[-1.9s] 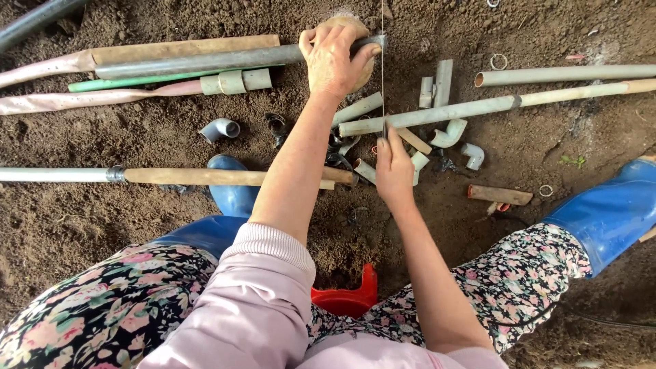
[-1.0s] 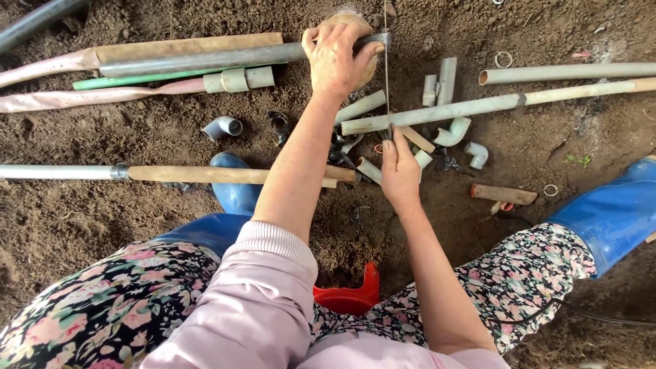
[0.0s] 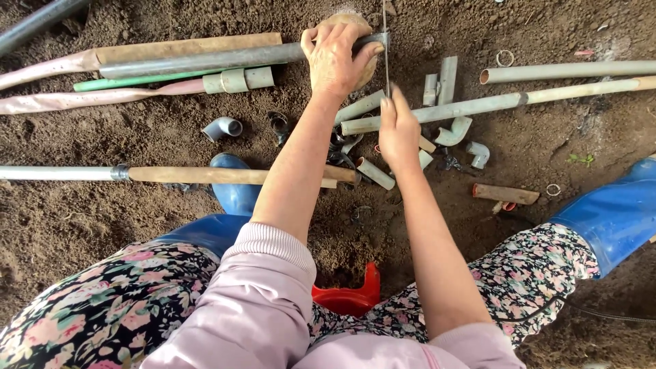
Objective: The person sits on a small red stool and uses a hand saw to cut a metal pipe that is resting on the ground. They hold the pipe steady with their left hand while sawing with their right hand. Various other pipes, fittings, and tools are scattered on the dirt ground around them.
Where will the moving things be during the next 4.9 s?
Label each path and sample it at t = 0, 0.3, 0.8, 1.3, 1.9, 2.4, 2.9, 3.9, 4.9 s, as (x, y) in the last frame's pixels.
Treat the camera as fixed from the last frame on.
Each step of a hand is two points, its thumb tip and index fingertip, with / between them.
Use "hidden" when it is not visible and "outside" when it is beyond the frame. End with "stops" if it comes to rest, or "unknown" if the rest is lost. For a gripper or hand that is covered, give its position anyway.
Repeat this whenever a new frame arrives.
hand saw: (386, 49) (387, 59) (386, 48) (386, 75) (386, 66) (385, 44) (386, 69) (385, 50) (384, 52)
right hand: (387, 100)/(395, 83) (388, 116)/(394, 98) (386, 92)/(394, 78) (385, 145)/(393, 129) (386, 132)/(392, 114) (385, 88)/(389, 72) (387, 136)/(391, 116) (384, 91)/(390, 74) (384, 101)/(391, 84)

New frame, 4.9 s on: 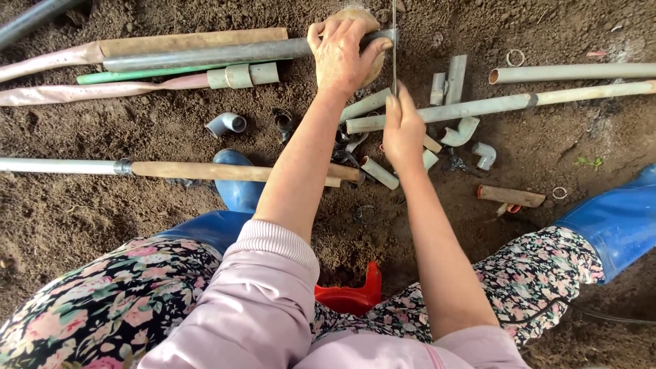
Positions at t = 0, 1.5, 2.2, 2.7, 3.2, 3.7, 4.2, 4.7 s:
hand saw: (395, 48) (395, 49) (395, 56) (393, 58) (396, 43) (394, 70) (396, 37) (394, 52)
right hand: (393, 98)/(400, 81) (396, 106)/(403, 87) (395, 121)/(402, 102) (392, 123)/(402, 103) (395, 92)/(403, 74) (392, 142)/(400, 125) (396, 82)/(399, 61) (395, 112)/(402, 92)

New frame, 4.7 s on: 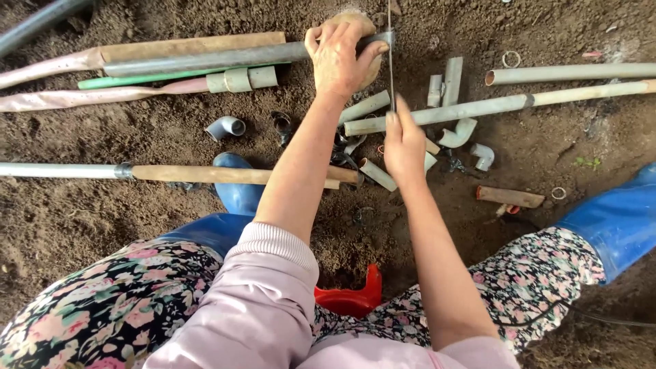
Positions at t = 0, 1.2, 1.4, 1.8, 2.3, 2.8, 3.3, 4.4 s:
hand saw: (391, 56) (391, 66) (391, 66) (392, 50) (391, 43) (391, 58) (390, 72) (390, 41)
right hand: (393, 116)/(399, 96) (391, 133)/(398, 112) (391, 133)/(399, 115) (392, 101)/(399, 83) (390, 92)/(397, 73) (393, 119)/(400, 98) (389, 142)/(398, 123) (390, 84)/(397, 65)

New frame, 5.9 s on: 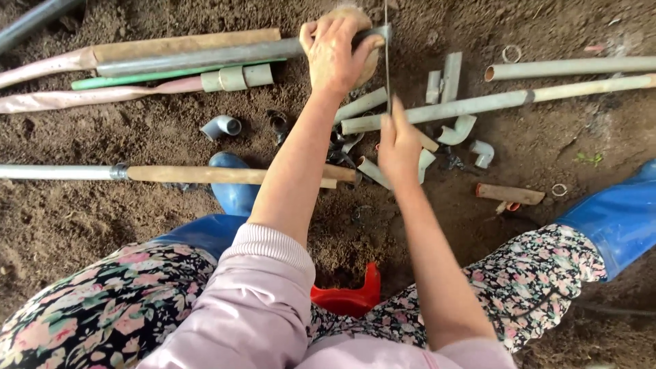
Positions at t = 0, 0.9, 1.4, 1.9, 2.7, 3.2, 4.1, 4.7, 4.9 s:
hand saw: (387, 57) (389, 43) (388, 67) (388, 38) (387, 39) (387, 45) (412, 72) (390, 76) (388, 52)
right hand: (388, 117)/(396, 95) (386, 87)/(395, 67) (387, 136)/(397, 117) (387, 80)/(396, 60) (386, 89)/(394, 68) (386, 94)/(395, 75) (413, 158)/(420, 132) (395, 152)/(399, 132) (393, 122)/(398, 103)

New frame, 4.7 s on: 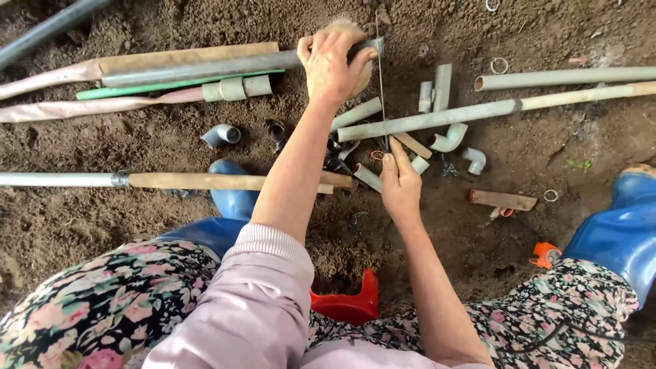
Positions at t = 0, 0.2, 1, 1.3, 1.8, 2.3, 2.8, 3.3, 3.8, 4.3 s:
hand saw: (382, 86) (380, 64) (380, 50) (380, 70) (381, 75) (379, 75) (377, 57) (375, 75) (378, 49) (377, 79)
right hand: (389, 157)/(393, 139) (386, 129)/(390, 112) (385, 106)/(389, 89) (383, 141)/(389, 122) (384, 144)/(390, 127) (382, 144)/(388, 126) (381, 104)/(385, 87) (371, 136)/(380, 118) (380, 90)/(384, 74) (380, 150)/(387, 130)

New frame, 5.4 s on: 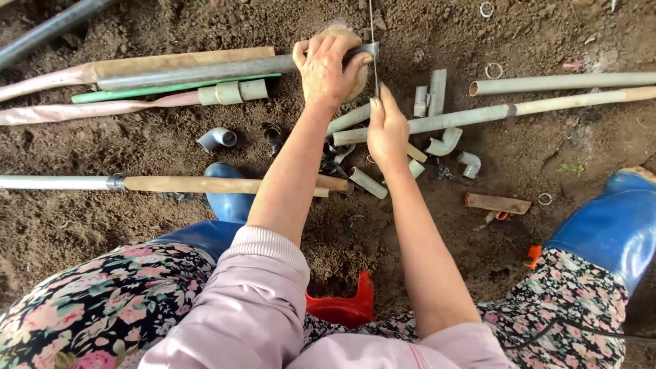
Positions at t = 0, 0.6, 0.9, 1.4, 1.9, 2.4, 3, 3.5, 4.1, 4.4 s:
hand saw: (374, 49) (375, 64) (373, 51) (374, 58) (374, 81) (375, 80) (373, 69) (373, 51) stops
right hand: (376, 100)/(380, 83) (377, 124)/(384, 107) (375, 99)/(380, 81) (378, 115)/(384, 97) (375, 152)/(381, 133) (376, 149)/(384, 130) (373, 131)/(382, 111) (372, 92)/(380, 76) (375, 108)/(382, 91) (373, 109)/(381, 91)

